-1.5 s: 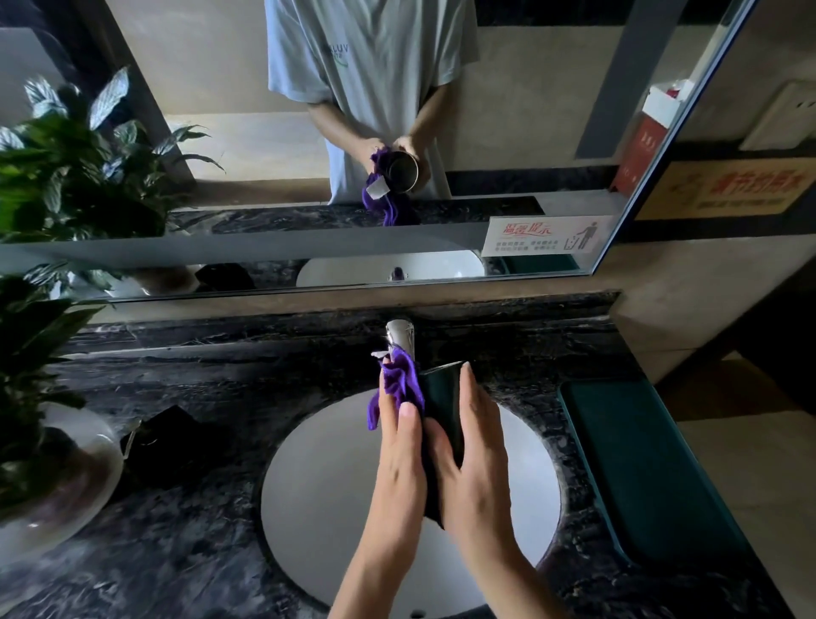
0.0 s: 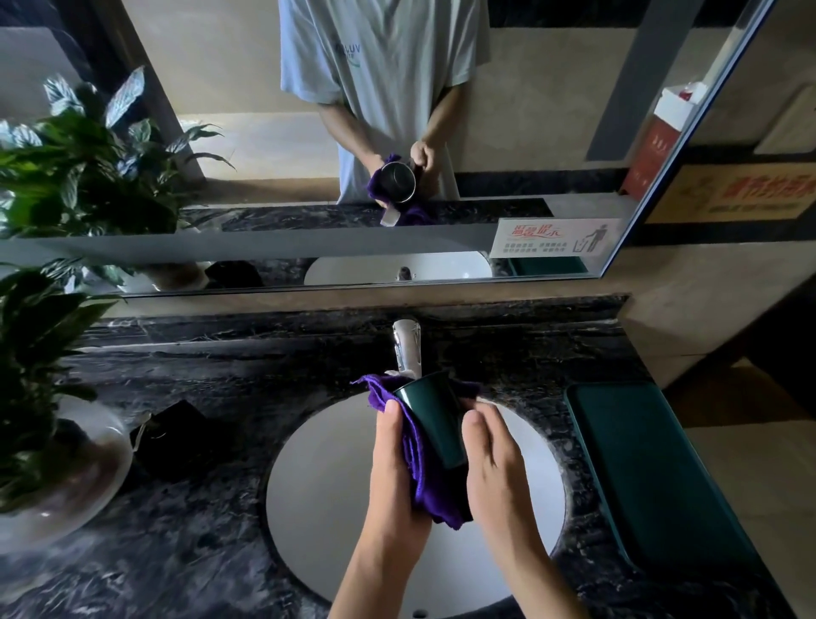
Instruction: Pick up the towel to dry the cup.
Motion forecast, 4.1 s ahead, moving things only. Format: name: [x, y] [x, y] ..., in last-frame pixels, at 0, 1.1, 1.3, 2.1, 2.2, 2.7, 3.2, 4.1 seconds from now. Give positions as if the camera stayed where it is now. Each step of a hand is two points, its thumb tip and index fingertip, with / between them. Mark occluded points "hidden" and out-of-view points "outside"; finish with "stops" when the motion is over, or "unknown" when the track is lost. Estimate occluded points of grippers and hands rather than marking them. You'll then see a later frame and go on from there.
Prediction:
dark green metal cup: [435, 419] [428, 422] [407, 420] [445, 407] [441, 403] [419, 391] [437, 411] [506, 435]
purple towel: [425, 466] [428, 472] [448, 476] [451, 465] [449, 464] [419, 439] [395, 440] [458, 431]
left hand: [400, 404]/[446, 401] [444, 421]/[442, 402] [418, 436]/[449, 415] [460, 418]/[436, 391] [456, 414]/[429, 385] [426, 406]/[412, 384] [379, 397]/[420, 391] [497, 458]/[487, 400]
right hand: [467, 412]/[447, 417] [461, 408]/[446, 416] [482, 434]/[485, 443] [475, 391]/[449, 388] [478, 388]/[449, 397] [456, 422]/[451, 391] [432, 440]/[449, 390] [508, 410]/[459, 403]

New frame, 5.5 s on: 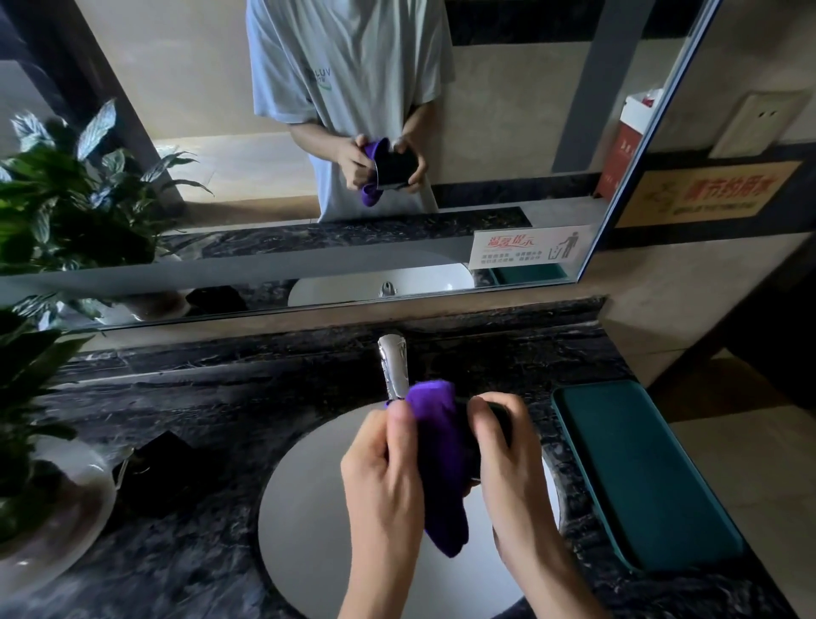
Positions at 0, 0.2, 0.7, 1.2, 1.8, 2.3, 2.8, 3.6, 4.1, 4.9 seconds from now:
dark green metal cup: [474, 437] [479, 435] [463, 437] [434, 437] [434, 443] [427, 451] [437, 457] [452, 463] [442, 455] [443, 452]
purple towel: [437, 459] [435, 441] [425, 477] [413, 487] [417, 497] [407, 493] [419, 500] [437, 519] [418, 509] [419, 515]
left hand: [408, 394]/[432, 431] [474, 448]/[411, 378] [417, 396]/[436, 382] [394, 411]/[402, 418] [419, 444]/[411, 426] [402, 424]/[405, 425] [420, 440]/[422, 435] [447, 466]/[438, 443] [434, 468]/[421, 437] [431, 463]/[428, 431]
right hand: [473, 401]/[465, 409] [473, 392]/[458, 408] [457, 438]/[454, 402] [422, 441]/[420, 397] [440, 425]/[420, 395] [428, 425]/[417, 409] [439, 419]/[422, 415] [459, 426]/[448, 445] [445, 425]/[431, 440] [451, 444]/[431, 427]

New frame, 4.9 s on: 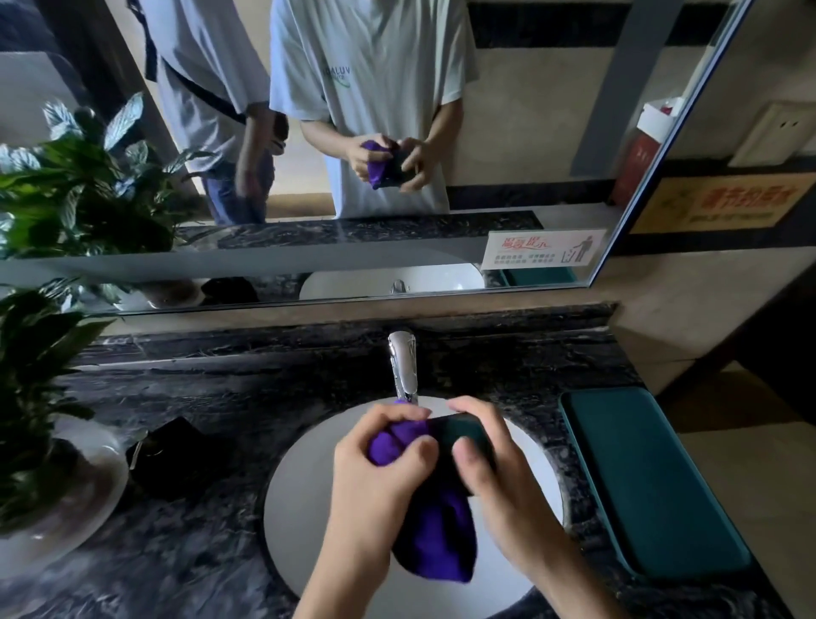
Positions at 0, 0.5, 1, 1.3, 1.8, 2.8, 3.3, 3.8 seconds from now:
dark green metal cup: [453, 445] [460, 465] [446, 463] [478, 481] [471, 487] [439, 448] [409, 443] [423, 438]
purple towel: [428, 504] [420, 523] [403, 525] [445, 524] [435, 522] [377, 424] [426, 501] [471, 478]
left hand: [441, 455]/[439, 423] [450, 479]/[440, 442] [424, 476]/[418, 442] [466, 511]/[468, 461] [463, 488]/[424, 402] [397, 423]/[410, 404] [410, 444]/[439, 434] [429, 478]/[437, 435]
right hand: [462, 437]/[441, 420] [460, 451]/[441, 427] [439, 460]/[427, 420] [463, 421]/[453, 471] [471, 436]/[457, 472] [431, 474]/[450, 406] [502, 419]/[477, 404] [434, 486]/[424, 456]

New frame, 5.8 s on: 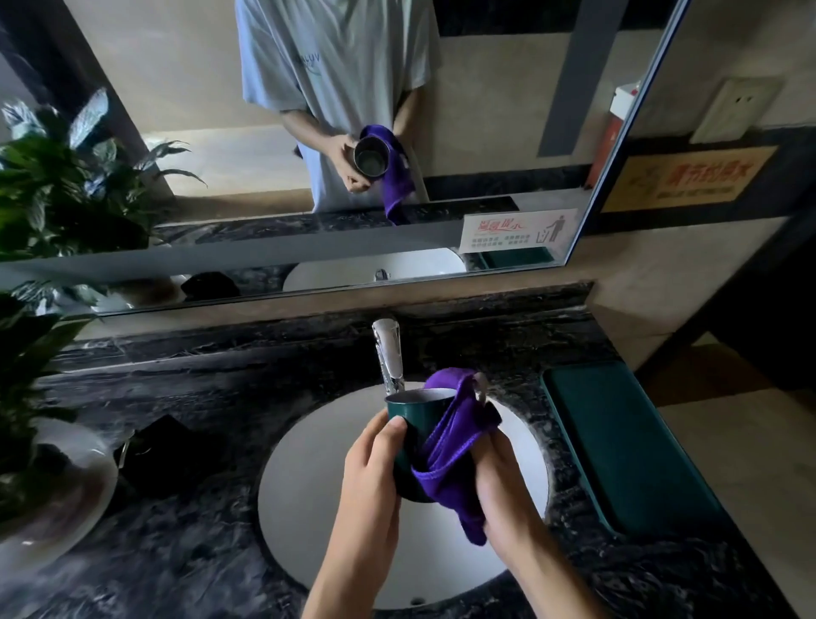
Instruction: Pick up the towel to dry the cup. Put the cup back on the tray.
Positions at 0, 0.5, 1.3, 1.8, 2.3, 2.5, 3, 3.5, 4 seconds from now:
dark green metal cup: [421, 437] [447, 506] outside outside [490, 611] [486, 587] [567, 502] [646, 432] [638, 427]
purple towel: hidden hidden [584, 590] [545, 611] outside stops
left hand: [405, 417]/[428, 411] [438, 462]/[448, 467] outside/[453, 600] outside/[452, 597] outside/[469, 587] outside/[469, 565] [547, 564]/[505, 508] [602, 592]/[558, 540] [596, 590]/[554, 538]

